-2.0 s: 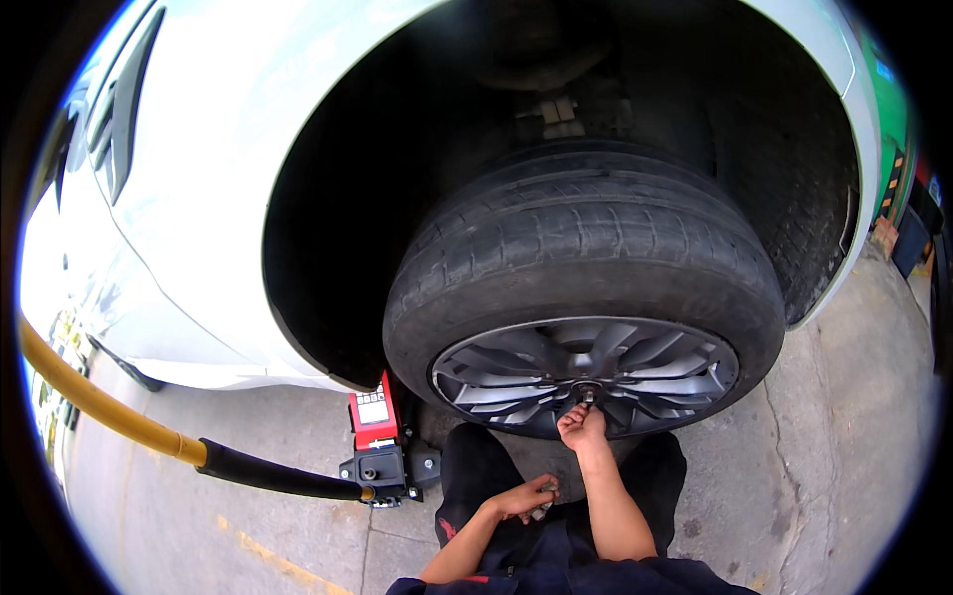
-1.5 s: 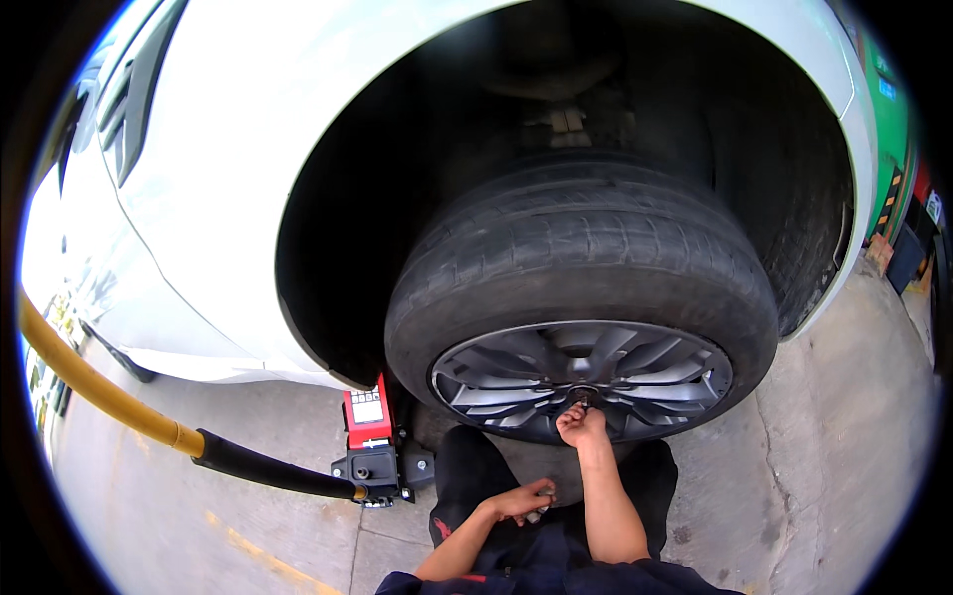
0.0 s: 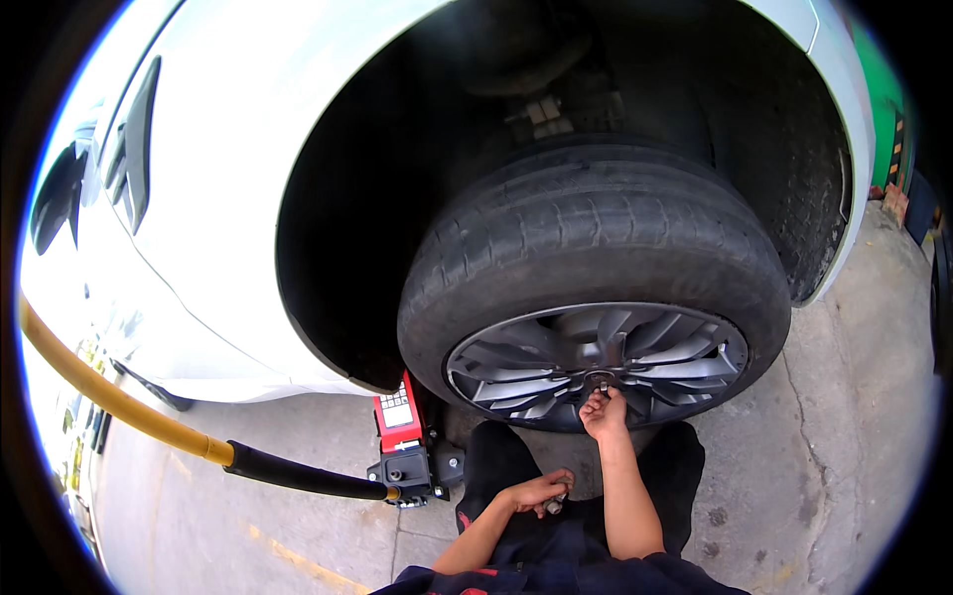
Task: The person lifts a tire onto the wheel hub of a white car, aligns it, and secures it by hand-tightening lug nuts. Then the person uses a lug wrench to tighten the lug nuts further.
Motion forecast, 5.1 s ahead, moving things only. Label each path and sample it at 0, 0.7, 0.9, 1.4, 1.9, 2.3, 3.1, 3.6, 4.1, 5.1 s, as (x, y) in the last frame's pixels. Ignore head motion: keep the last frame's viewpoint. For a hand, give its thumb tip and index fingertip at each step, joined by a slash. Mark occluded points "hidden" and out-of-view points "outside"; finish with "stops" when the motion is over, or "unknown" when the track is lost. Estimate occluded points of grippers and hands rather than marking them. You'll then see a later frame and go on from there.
metal lug bolt: hidden hidden hidden hidden hidden hidden (587, 442) (587, 404) (579, 383) (577, 385)
metal lug bolt: (554, 506) (553, 504) (551, 504) (552, 504) (551, 501) (540, 479) (544, 488) stops
left hand: (571, 487)/(575, 483) (567, 486)/(572, 482) (566, 485)/(572, 481) (568, 486)/(574, 482) (564, 479)/(571, 476) (537, 455)/(549, 462) (549, 466)/(565, 459) (550, 468)/(566, 466) stops
right hand: (609, 385)/(598, 390) (608, 390)/(596, 390) (609, 385)/(600, 386) (609, 384)/(603, 385) (607, 384)/(606, 387) (542, 464)/(536, 455) (586, 420)/(585, 435) (590, 407)/(586, 407) (579, 380)/(582, 383) (587, 380)/(572, 387)

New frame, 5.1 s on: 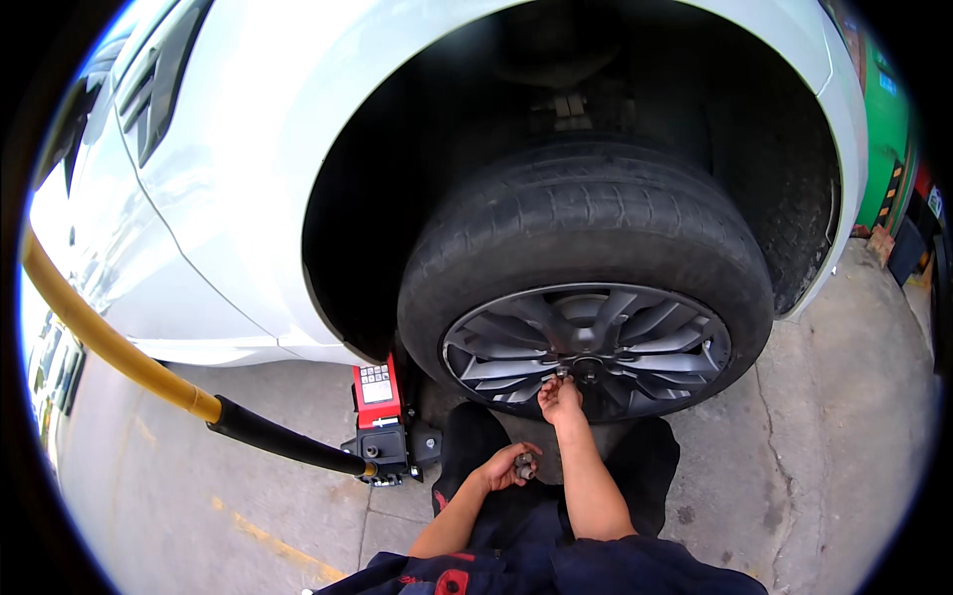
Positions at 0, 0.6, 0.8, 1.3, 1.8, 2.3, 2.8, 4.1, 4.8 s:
metal lug bolt: hidden hidden hidden hidden hidden (514, 441) (568, 399) (614, 371) (611, 370)
metal lug bolt: (526, 467) (523, 470) (527, 469) (525, 469) (525, 471) (522, 459) (519, 447) (531, 452) (530, 454)
left hand: (527, 448)/(540, 452) (527, 451)/(538, 455) (530, 451)/(541, 456) (530, 451)/(540, 458) (529, 449)/(538, 458) (490, 422)/(521, 431) (515, 436)/(524, 437) (528, 457)/(537, 447) (529, 460)/(538, 449)
right hand: (570, 371)/(555, 375) (566, 370)/(550, 378) (568, 370)/(556, 374) (565, 370)/(554, 379) (567, 369)/(552, 376) (512, 447)/(513, 429) (577, 393)/(568, 396) (622, 371)/(615, 373) (618, 369)/(610, 370)

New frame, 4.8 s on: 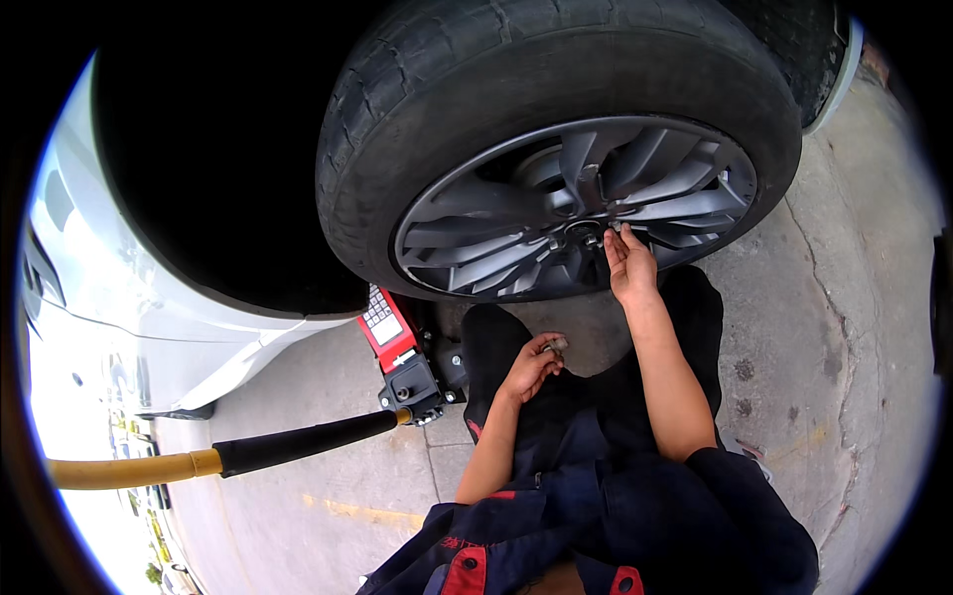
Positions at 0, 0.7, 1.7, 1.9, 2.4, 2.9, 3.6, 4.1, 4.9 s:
metal lug bolt: (557, 345) (557, 344) (561, 347) (563, 355) (556, 346) (560, 346) (432, 205) hidden hidden
left hand: (557, 353)/(564, 336) (557, 355)/(565, 338) (560, 352)/(567, 342) (559, 345)/(567, 349) (553, 336)/(560, 350) (561, 339)/(568, 351) (417, 241)/(430, 198) outside/(369, 10) outside/(367, 17)

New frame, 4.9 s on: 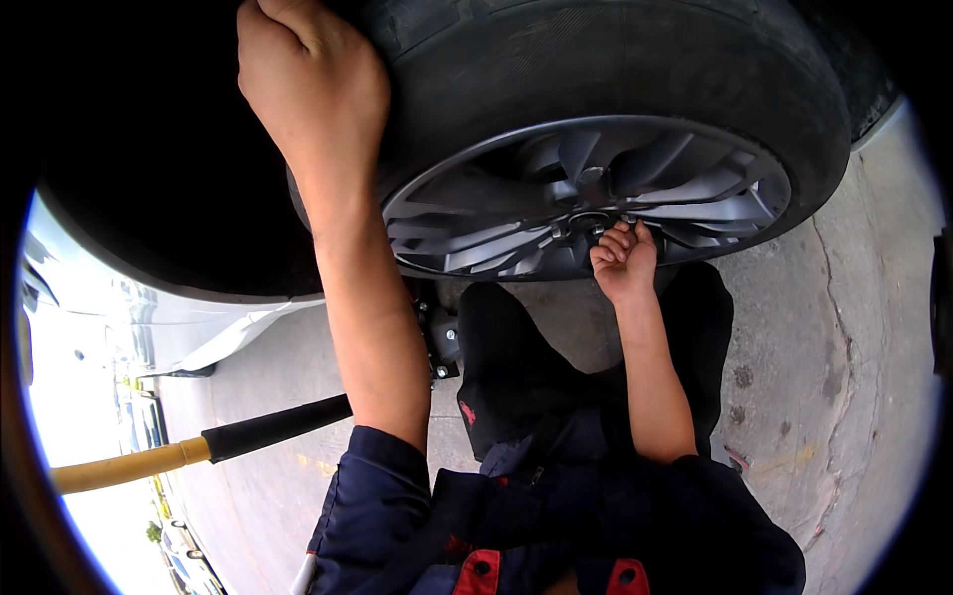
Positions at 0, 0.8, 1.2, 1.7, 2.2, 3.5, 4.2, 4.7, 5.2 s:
metal lug bolt: hidden (516, 240) (589, 225) (606, 205) (607, 199) (618, 208) (610, 206) (614, 206) (604, 208)
left hand: outside (553, 245)/(522, 228) (530, 278)/(514, 256) (450, 318)/(446, 315) (420, 348)/(406, 345) (420, 358)/(408, 349) (420, 359)/(404, 348) (419, 361)/(405, 350) (418, 349)/(416, 344)
right hand: (638, 218)/(627, 229) (529, 280)/(541, 227) (574, 240)/(588, 216) (609, 210)/(604, 204) (617, 200)/(612, 201) (618, 206)/(612, 217) (619, 202)/(598, 213) (614, 205)/(601, 220) (589, 210)/(585, 225)

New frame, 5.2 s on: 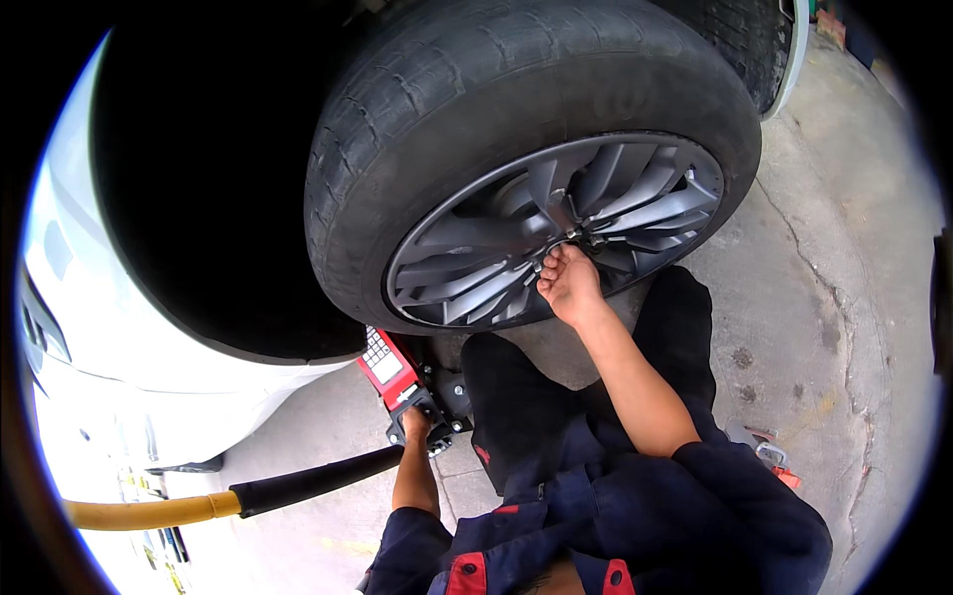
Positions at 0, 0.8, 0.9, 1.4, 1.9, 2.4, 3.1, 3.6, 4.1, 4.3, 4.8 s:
metal lug bolt: hidden (497, 334) (509, 330) (541, 282) (544, 273) (524, 274) (525, 260) (528, 260) (523, 264) (514, 274) (536, 261)
left hand: (429, 415)/(426, 411) (499, 334)/(484, 313) (519, 326)/(504, 305) (551, 344)/(530, 320) (555, 347)/(546, 334) (555, 346)/(548, 335) unknown
right hand: (561, 244)/(560, 256) (509, 333)/(499, 311) (520, 328)/(511, 305) (555, 280)/(551, 278) (559, 270)/(548, 257) (535, 270)/(545, 264) (538, 247)/(538, 250) (545, 247)/(531, 260) (544, 246)/(531, 259) (544, 240)/(530, 258) (526, 246)/(515, 262)

